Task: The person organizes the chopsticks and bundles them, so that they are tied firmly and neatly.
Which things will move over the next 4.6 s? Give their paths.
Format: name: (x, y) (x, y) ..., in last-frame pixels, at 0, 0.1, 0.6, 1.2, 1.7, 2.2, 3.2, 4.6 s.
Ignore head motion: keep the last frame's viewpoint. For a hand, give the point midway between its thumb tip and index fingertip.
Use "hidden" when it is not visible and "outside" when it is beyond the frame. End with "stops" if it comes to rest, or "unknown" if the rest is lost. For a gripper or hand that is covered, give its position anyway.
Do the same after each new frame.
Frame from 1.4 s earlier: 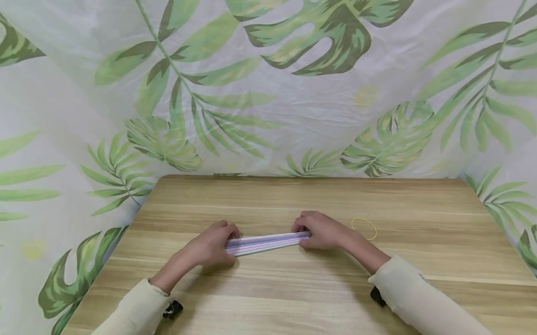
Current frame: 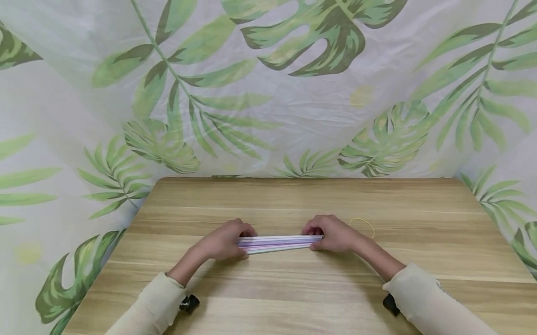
bunch of pastel striped chopsticks: (278, 243) (279, 243) (284, 244) (285, 245) (289, 245) (293, 247) stops
left hand: (242, 245) (241, 245) (244, 244) (244, 246) (247, 246) (254, 247) (253, 248) (257, 253)
right hand: (296, 240) (296, 240) (301, 243) (302, 243) (306, 246) (309, 248) (309, 249) (310, 254)

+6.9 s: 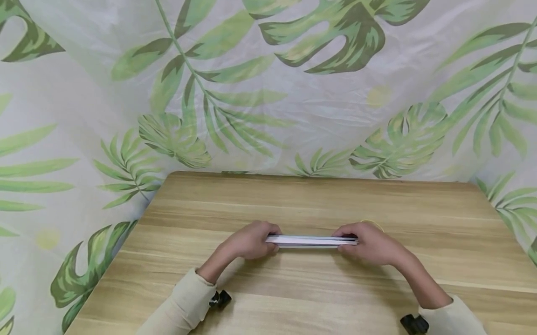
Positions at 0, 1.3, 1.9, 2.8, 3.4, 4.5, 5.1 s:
bunch of pastel striped chopsticks: (310, 241) (315, 230) (315, 234) (314, 235) (313, 241) stops
left hand: (270, 244) (276, 232) (279, 236) (279, 239) (280, 245) (281, 248) (287, 245)
right hand: (324, 244) (332, 235) (326, 238) (325, 239) (325, 250) (322, 251) (320, 248)

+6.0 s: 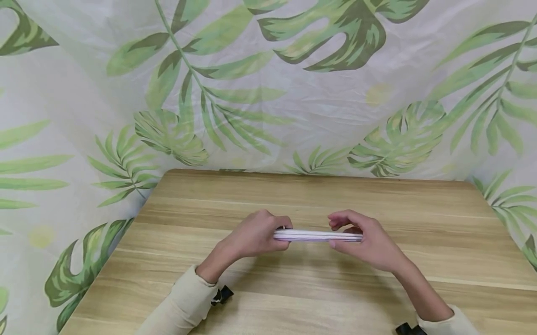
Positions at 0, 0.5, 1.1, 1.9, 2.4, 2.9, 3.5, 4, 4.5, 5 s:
right hand: (319, 229) (320, 222) (333, 214) (321, 221) (352, 209) (376, 212) (372, 218) (367, 218) (363, 219) (359, 222)

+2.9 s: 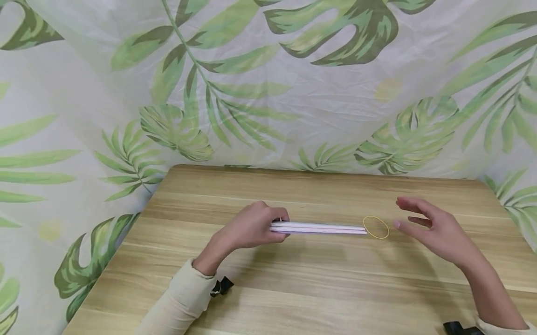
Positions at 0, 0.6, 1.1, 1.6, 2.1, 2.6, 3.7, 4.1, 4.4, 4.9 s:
right hand: (384, 210) (379, 216) (373, 217) (369, 218) (366, 221) (368, 221) (372, 224) stops

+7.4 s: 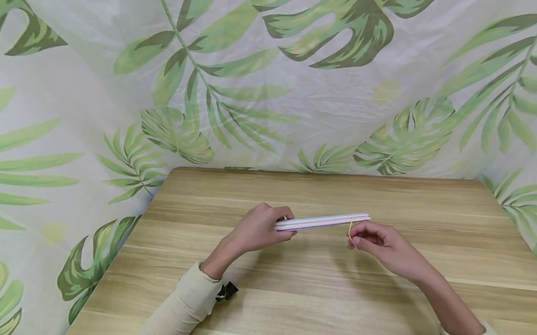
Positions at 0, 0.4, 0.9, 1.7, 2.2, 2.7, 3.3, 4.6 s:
bunch of pastel striped chopsticks: (318, 221) (321, 223) (323, 217) (322, 207) (325, 213) (326, 217) (329, 228) (329, 219)
yellow rubber band: (351, 233) (350, 233) (349, 235) (358, 229) (351, 239) (370, 231) (369, 233) (362, 227)
right hand: (340, 238) (334, 244) (330, 252) (344, 225) (333, 236) (351, 219) (346, 229) (350, 230)

